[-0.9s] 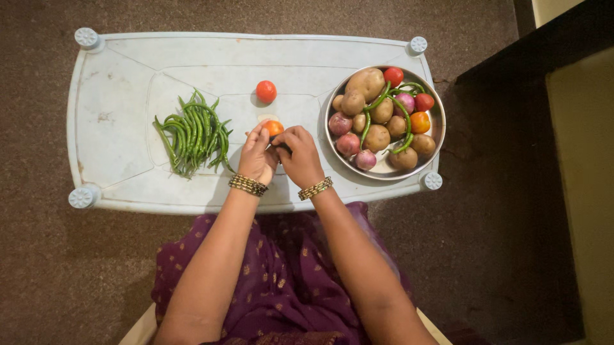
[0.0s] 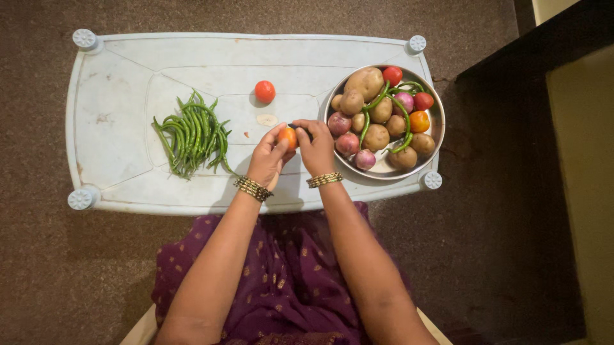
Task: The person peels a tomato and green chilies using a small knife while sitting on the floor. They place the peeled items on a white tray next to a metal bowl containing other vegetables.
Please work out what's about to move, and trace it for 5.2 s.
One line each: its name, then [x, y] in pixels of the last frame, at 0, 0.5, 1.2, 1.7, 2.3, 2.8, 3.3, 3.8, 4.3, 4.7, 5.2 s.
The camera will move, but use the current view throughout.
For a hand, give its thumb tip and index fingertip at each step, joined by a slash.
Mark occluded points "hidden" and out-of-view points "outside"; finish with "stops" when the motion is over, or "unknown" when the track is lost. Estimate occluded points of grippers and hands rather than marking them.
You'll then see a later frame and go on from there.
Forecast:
orange-red tomato: [287, 139] [272, 129] [289, 140] [272, 130] [285, 138] [281, 136] [274, 130] [290, 139] [282, 139] [268, 128] [280, 137]
small black peeling blade: [296, 131] [278, 140] [300, 137] [280, 141] [297, 136] [294, 133] [282, 139] [302, 137] [289, 133] [269, 143] [294, 135]
left hand: [285, 140]/[285, 126] [262, 130]/[272, 122] [286, 141]/[286, 125] [263, 130]/[272, 124] [284, 140]/[283, 126] [278, 138]/[278, 126] [266, 132]/[267, 123] [285, 141]/[284, 129] [279, 137]/[279, 130] [257, 129]/[261, 125] [271, 136]/[272, 129]
right hand: [300, 130]/[296, 124] [277, 145]/[276, 138] [300, 129]/[295, 127] [278, 146]/[278, 136] [297, 132]/[295, 126] [291, 133]/[291, 126] [280, 142]/[280, 135] [303, 129]/[297, 127] [289, 135]/[285, 129] [271, 150]/[269, 145] [295, 131]/[292, 124]

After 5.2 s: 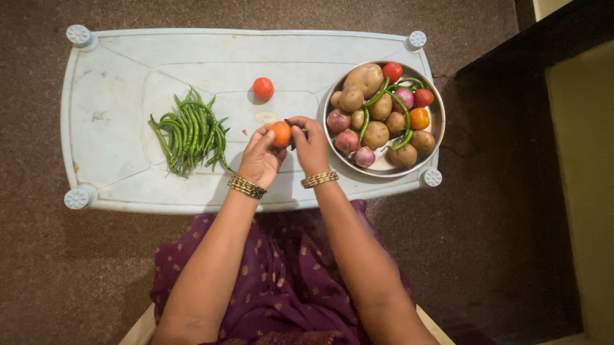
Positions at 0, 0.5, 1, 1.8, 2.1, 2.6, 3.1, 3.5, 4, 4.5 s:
orange-red tomato: [279, 134] [273, 132] [267, 129] [275, 135] [269, 131] [280, 137] [276, 138] [275, 138] [273, 128] [275, 121]
small black peeling blade: [293, 132] [281, 135] [271, 140] [287, 133] [277, 139] [295, 133] [292, 135] [291, 136] [283, 139] [279, 128]
left hand: [270, 134]/[271, 127] [269, 135]/[269, 122] [259, 131]/[258, 123] [270, 134]/[268, 127] [260, 132]/[259, 125] [272, 138]/[273, 128] [269, 138]/[269, 128] [267, 139]/[268, 129] [264, 130]/[264, 123] [268, 126]/[271, 115]
right hand: [294, 129]/[291, 121] [280, 137]/[278, 127] [275, 143]/[271, 136] [285, 136]/[283, 128] [278, 145]/[277, 140] [293, 133]/[293, 126] [291, 136]/[288, 126] [290, 137]/[287, 127] [280, 141]/[278, 133] [280, 129]/[277, 122]

